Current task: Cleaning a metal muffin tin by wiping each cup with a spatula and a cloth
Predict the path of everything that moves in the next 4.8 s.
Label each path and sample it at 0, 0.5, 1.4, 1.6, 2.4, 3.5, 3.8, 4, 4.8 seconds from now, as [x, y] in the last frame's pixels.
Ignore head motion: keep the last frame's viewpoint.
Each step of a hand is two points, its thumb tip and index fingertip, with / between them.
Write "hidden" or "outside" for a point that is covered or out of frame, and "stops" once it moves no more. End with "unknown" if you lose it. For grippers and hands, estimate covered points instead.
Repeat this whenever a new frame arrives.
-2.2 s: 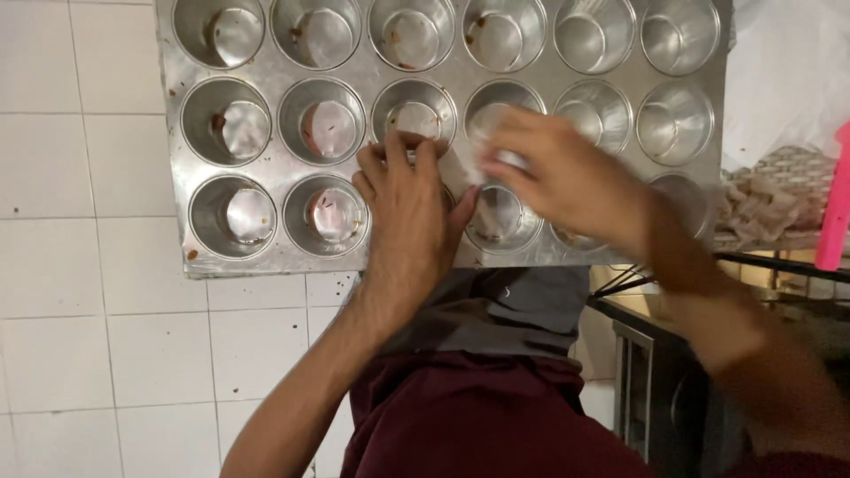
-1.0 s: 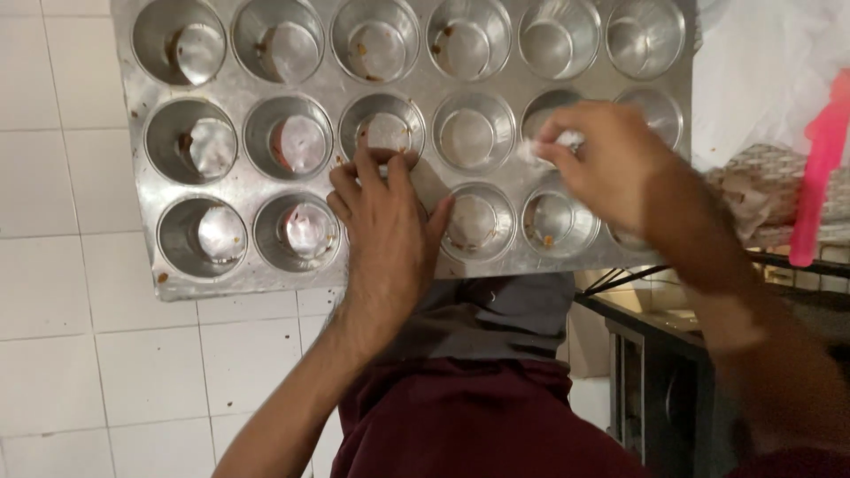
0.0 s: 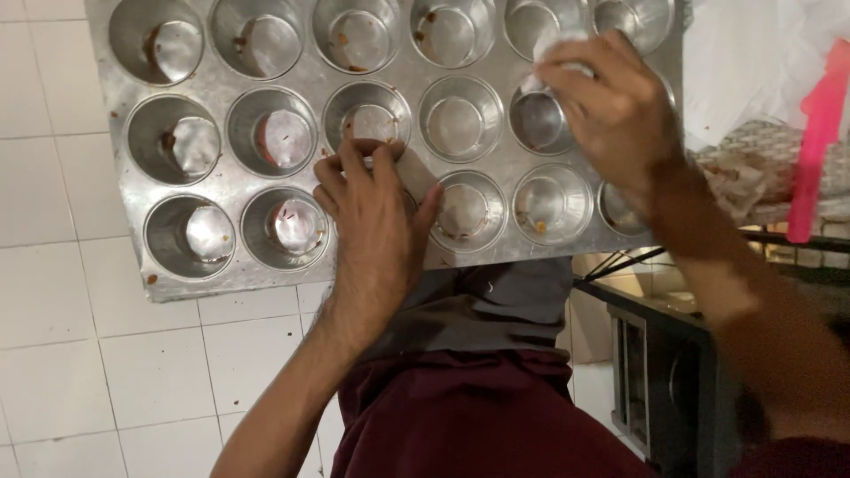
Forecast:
metal muffin tin: [398, 119] [399, 120] [404, 92] [404, 92] [404, 92] [404, 92] [427, 110] [418, 116] [419, 120]
small crumpled white tissue: [558, 61] [586, 96] [727, 189] [727, 189] [727, 189] hidden hidden hidden hidden
large white tissue sheet: [750, 64] [750, 64] [750, 64] [750, 64] outside [655, 118] [434, 187] [416, 220] [384, 225]
left hand: [439, 191]/[401, 146] [446, 194]/[406, 145] [717, 133]/[724, 90] [710, 125]/[747, 78] [700, 105]/[714, 86] [395, 214]/[384, 155] [344, 287]/[302, 243] [342, 288]/[306, 248] [339, 287]/[312, 254]
right hand: [555, 63]/[545, 68] [575, 122]/[569, 116] [772, 181]/[778, 161] [801, 133]/[808, 114] outside [720, 103]/[697, 106] [441, 200]/[421, 166] [409, 247]/[390, 238] [383, 251]/[359, 241]

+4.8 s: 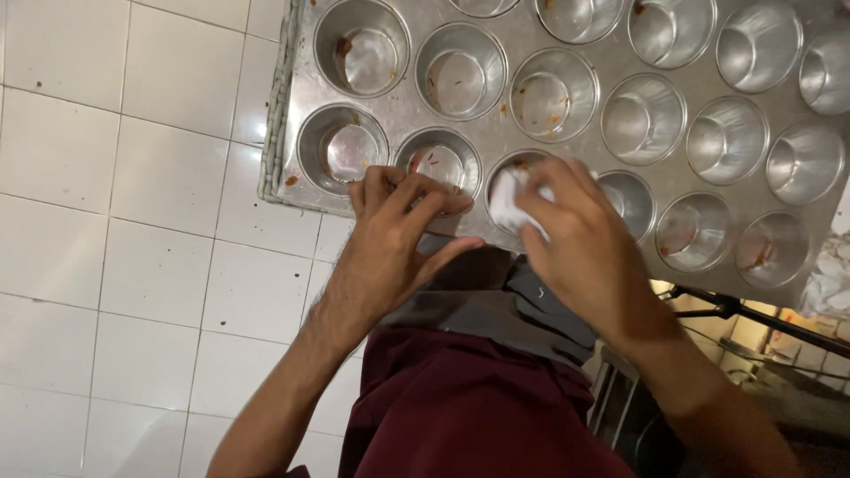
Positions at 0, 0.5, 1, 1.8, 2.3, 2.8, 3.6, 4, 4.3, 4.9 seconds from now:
metal muffin tin: [578, 106] [586, 109] [593, 108] [587, 111] [588, 112] [592, 112] [588, 116] [594, 114] [590, 112] [570, 117]
large white tissue sheet: [518, 199] [554, 185] [533, 189] [524, 197] [515, 203] [525, 205] [521, 225] [545, 205] [646, 206] [664, 213]
left hand: [481, 245]/[463, 203] [486, 253]/[465, 210] [490, 250]/[471, 209] [486, 248]/[468, 208] [484, 247]/[467, 207] [433, 258]/[439, 223] [435, 241]/[443, 222] [450, 250]/[466, 214] [470, 252]/[464, 197] [503, 250]/[498, 218]
right hand: [531, 224]/[512, 206] [556, 201]/[550, 185] [544, 219]/[542, 206] [531, 244]/[529, 224] [528, 237]/[523, 248] [541, 237]/[532, 236] [525, 256]/[522, 244] [547, 237]/[532, 199] [651, 225]/[648, 191] [674, 230]/[656, 221]

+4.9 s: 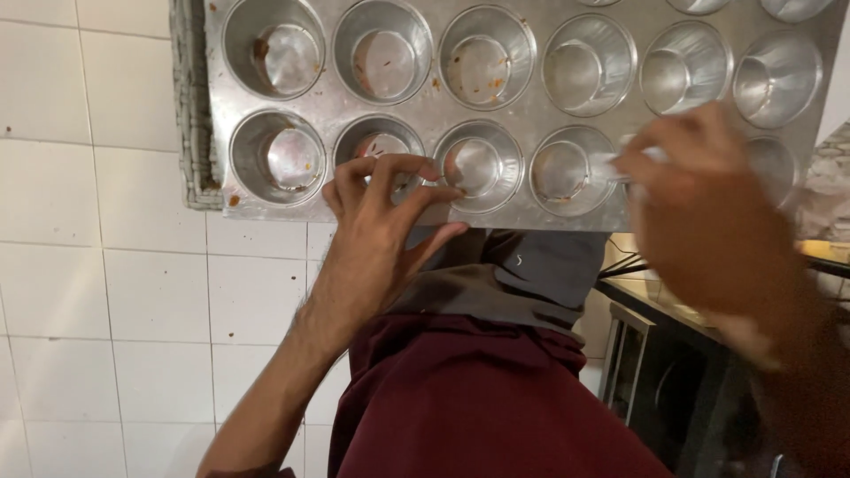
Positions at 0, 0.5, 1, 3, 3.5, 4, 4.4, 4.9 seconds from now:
metal muffin tin: [531, 73] [527, 73] [530, 76] [660, 81] [643, 81] [661, 74] [640, 85] [642, 93]
large white tissue sheet: [624, 166] [594, 223] [632, 211] hidden [578, 90] [549, 119] [586, 75] [551, 117]
left hand: [466, 227]/[456, 194] [463, 229]/[450, 197] [465, 227]/[451, 194] [388, 77]/[342, 46] [476, 241]/[448, 175] [486, 240]/[458, 167] [502, 246]/[463, 134] [503, 251]/[458, 138]
right hand: [646, 181]/[627, 174] [605, 211]/[581, 206] [643, 201]/[634, 214] unknown

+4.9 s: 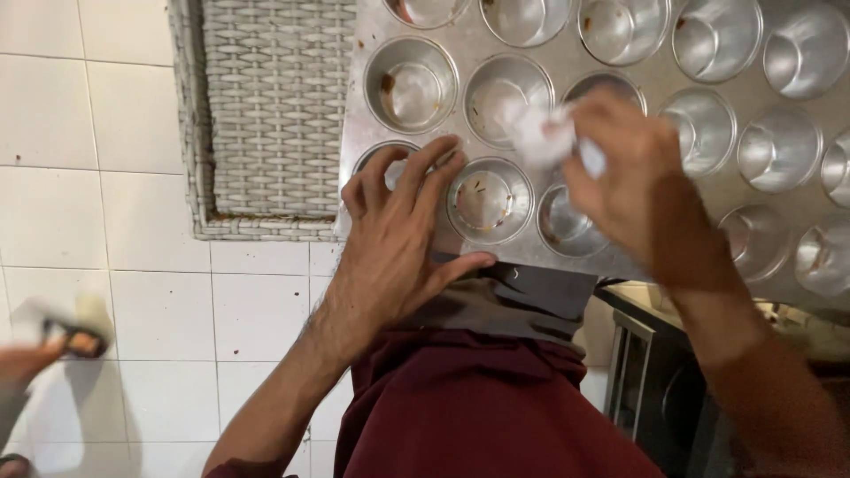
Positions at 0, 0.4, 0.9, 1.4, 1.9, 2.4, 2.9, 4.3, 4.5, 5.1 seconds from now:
metal muffin tin: [631, 113] [631, 109] [632, 109] [640, 102] [652, 104] [655, 108] [646, 105] [618, 119] stops
large white tissue sheet: [547, 135] [523, 209] [584, 117] [583, 134] [581, 102] [662, 63] [667, 68] [491, 189] [496, 196] [502, 184]
left hand: [502, 264]/[457, 156] [500, 263]/[459, 154] [503, 260]/[457, 151] [496, 258]/[456, 151] [497, 259]/[460, 150] [499, 258]/[460, 152] [497, 257]/[458, 151] [470, 244]/[433, 203] [465, 243]/[430, 209] [461, 241]/[430, 210]
right hand: [562, 142]/[557, 140] [557, 216]/[534, 193] [592, 150]/[581, 127] [610, 153]/[581, 136] [599, 113]/[584, 97] [663, 90]/[657, 75] [657, 102]/[658, 90] [512, 212]/[481, 198] [542, 228]/[494, 221] [541, 203]/[534, 195]

